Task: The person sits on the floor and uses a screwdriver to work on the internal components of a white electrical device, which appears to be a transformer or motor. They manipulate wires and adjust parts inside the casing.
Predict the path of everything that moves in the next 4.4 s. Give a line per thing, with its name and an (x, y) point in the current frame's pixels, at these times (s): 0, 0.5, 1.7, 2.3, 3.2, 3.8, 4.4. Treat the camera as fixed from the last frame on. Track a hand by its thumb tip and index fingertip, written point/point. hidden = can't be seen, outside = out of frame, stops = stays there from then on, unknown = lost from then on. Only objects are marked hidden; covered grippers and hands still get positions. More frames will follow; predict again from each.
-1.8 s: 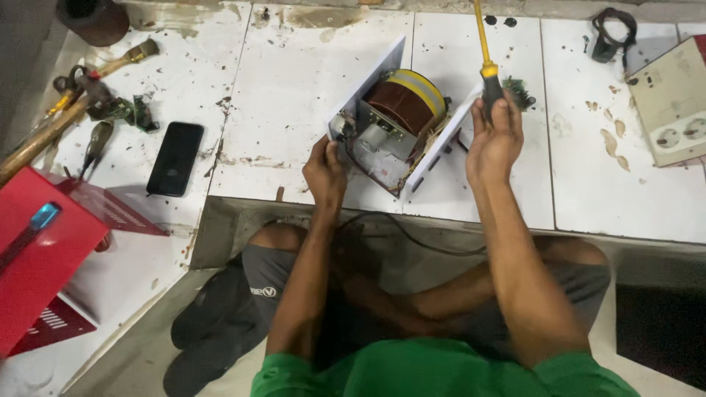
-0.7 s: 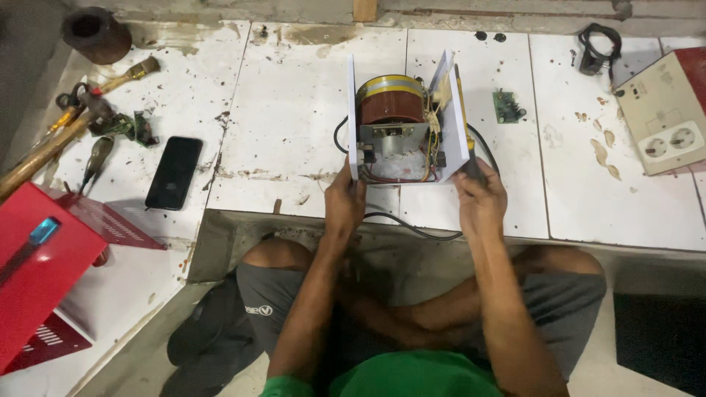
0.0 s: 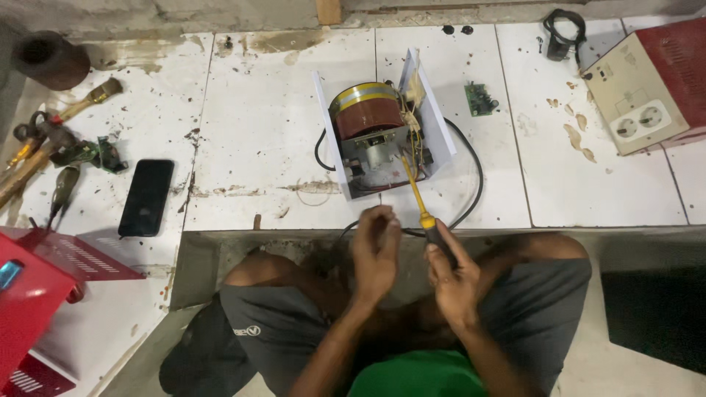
yellow and black screwdriver: (427, 221) (419, 215) (420, 213) (418, 209) (421, 211) stops
left hand: (393, 222)/(392, 213) (405, 169)/(407, 162) (420, 167)/(417, 176) (381, 90)/(373, 76) (379, 93)/(368, 77) (400, 136)/(391, 126) (419, 178)/(418, 190)
right hand: (432, 248)/(441, 223) (425, 240)/(431, 217) (436, 230)/(412, 223) (427, 231)/(422, 208) (437, 223)/(416, 221) (430, 235)/(435, 210) (451, 233)/(445, 214)

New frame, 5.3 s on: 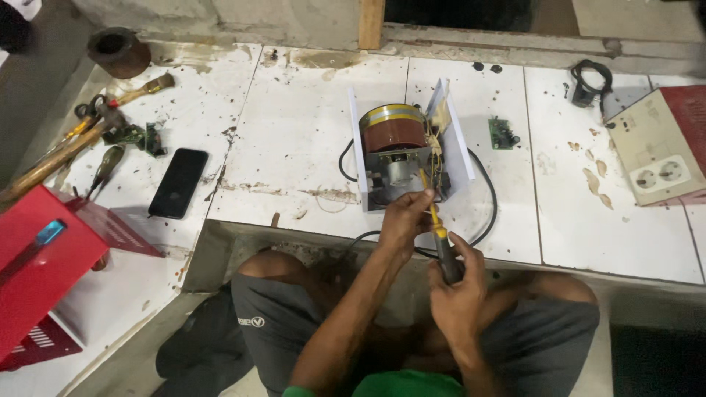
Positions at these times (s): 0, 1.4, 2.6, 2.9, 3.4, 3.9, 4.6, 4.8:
yellow and black screwdriver: (439, 230) (436, 234) (454, 275) (529, 303) (509, 284) (433, 241) stops
left hand: (432, 191)/(431, 200) (425, 182)/(435, 183) (425, 193)/(435, 192) (482, 223)/(473, 229) (512, 210)/(511, 208) (421, 189)/(425, 187) (433, 202)/(427, 193) (407, 186)/(398, 188)
right hand: (436, 262)/(452, 235) (431, 266)/(448, 240) (456, 304)/(469, 283) (526, 335)/(544, 316) (509, 314)/(524, 292) (435, 263)/(443, 246) (441, 257)/(429, 256) (442, 255)/(431, 259)

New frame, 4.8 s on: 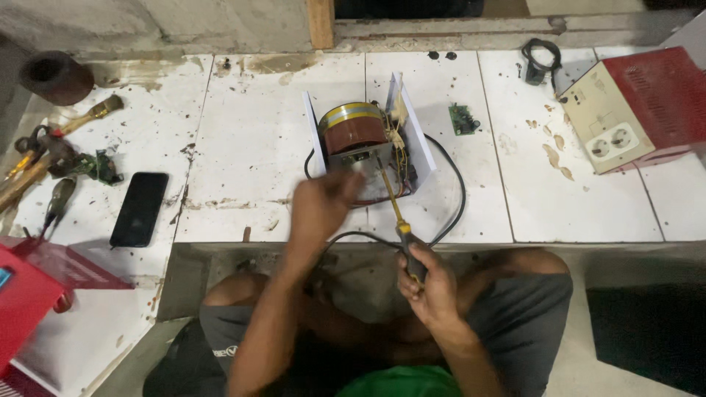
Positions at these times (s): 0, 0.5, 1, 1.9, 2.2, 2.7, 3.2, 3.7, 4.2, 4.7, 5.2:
yellow and black screwdriver: (403, 227) (406, 223) (438, 192) (450, 184) (451, 185) (453, 186) (452, 192) stops
open white transformer device with power cord: (365, 143) (366, 143) (377, 132) (376, 136) (377, 144) (376, 143) stops
left hand: (368, 179)/(361, 182) (320, 98)/(322, 104) (326, 86)/(322, 72) (353, 104)/(340, 109) (358, 108)/(338, 116) (363, 103)/(340, 114) (364, 103)/(347, 111) (368, 115)/(361, 100) (369, 118)/(361, 105) (399, 146)/(401, 138) (397, 141)/(395, 136)
right hand: (413, 243)/(404, 247) (413, 242)/(406, 240) (455, 206)/(445, 187) (504, 197)/(481, 194) (485, 196)/(487, 181) (481, 212)/(490, 193) (490, 205)/(487, 194) (485, 218)/(484, 204) (467, 226)/(490, 204) (473, 225)/(496, 202) (478, 225)/(494, 203)

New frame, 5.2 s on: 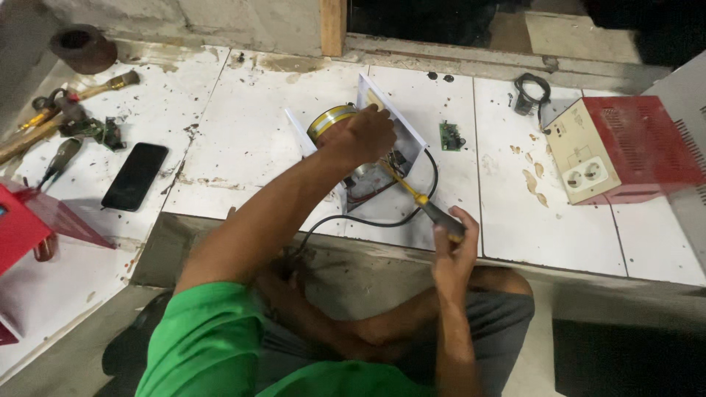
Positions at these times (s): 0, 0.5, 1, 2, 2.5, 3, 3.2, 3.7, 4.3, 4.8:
yellow and black screwdriver: (421, 198) (422, 201) (421, 200) (446, 240) (495, 241) (499, 247) (445, 237) (388, 217) stops
left hand: (383, 148)/(383, 143) (382, 148)/(382, 145) (386, 147)/(384, 147) (269, 90)/(275, 91) (399, 200)/(408, 194) (456, 196)/(460, 184) (422, 208)/(426, 195) (369, 191)/(381, 182) (370, 188)/(382, 181) (353, 192)/(354, 189)
right hand: (441, 227)/(458, 209) (453, 222)/(458, 208) (454, 221)/(453, 209) (464, 268)/(477, 256) (509, 275)/(521, 265) (512, 277)/(522, 271) (462, 262)/(469, 252) (405, 240)/(409, 231) (404, 242)/(409, 231) (404, 239)/(402, 222)

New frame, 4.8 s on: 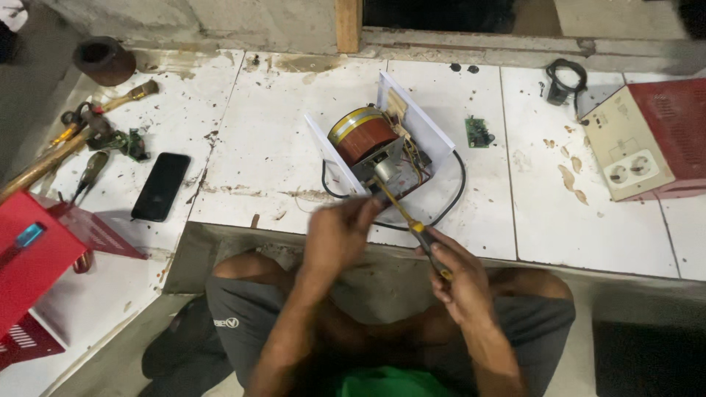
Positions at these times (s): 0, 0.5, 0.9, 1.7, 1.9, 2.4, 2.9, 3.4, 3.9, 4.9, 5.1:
yellow and black screwdriver: (416, 227) (417, 228) (413, 230) (416, 223) (416, 221) (412, 225) (409, 227) (411, 232) (410, 230) (474, 268) (504, 273)
left hand: (378, 203)/(379, 199) (363, 124)/(356, 117) (360, 112)/(361, 111) (398, 199)/(419, 190) (395, 194)/(407, 192) (399, 196)/(403, 204) (400, 196)/(402, 200) (392, 197)/(397, 198) (389, 194)/(396, 198) (442, 192)/(452, 198) (469, 190)/(478, 206)
right hand: (433, 249)/(429, 229) (428, 249)/(426, 224) (429, 245)/(425, 214) (456, 239)/(429, 242) (436, 256)/(426, 234) (424, 249)/(423, 229) (417, 253)/(425, 227) (420, 259)/(426, 237) (419, 260)/(424, 234) (486, 293)/(486, 277) (513, 301)/(520, 283)

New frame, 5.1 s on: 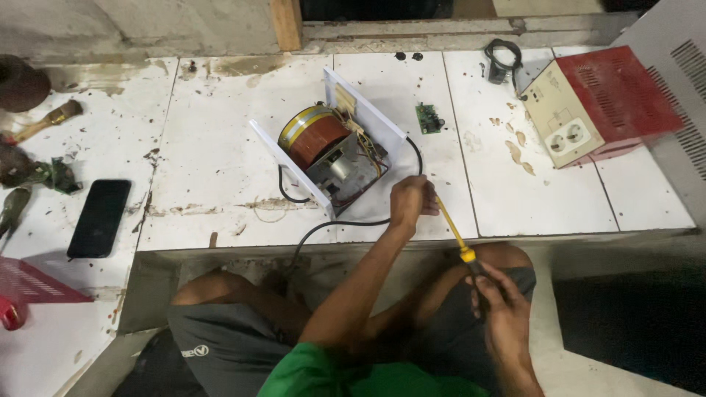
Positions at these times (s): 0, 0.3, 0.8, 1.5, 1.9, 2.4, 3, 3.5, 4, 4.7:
yellow and black screwdriver: (468, 254) (491, 257) (384, 244) (376, 227) (377, 226) stops
left hand: (426, 178)/(436, 192) (443, 181)/(437, 212) (346, 202)/(362, 195) (343, 191)/(368, 192) (343, 193)/(366, 192) (368, 222)/(368, 220) (310, 112)/(297, 129) (307, 119)/(313, 125) (347, 228)/(351, 222) (362, 207)/(374, 199)
right hand: (479, 280)/(484, 261) (501, 284)/(505, 268) (398, 265)/(398, 247) (390, 244)/(389, 227) (394, 242)/(391, 226) (393, 238)/(386, 223) (390, 235)/(385, 217) (392, 237)/(380, 219) (392, 242)/(377, 219) (410, 239)/(402, 245)

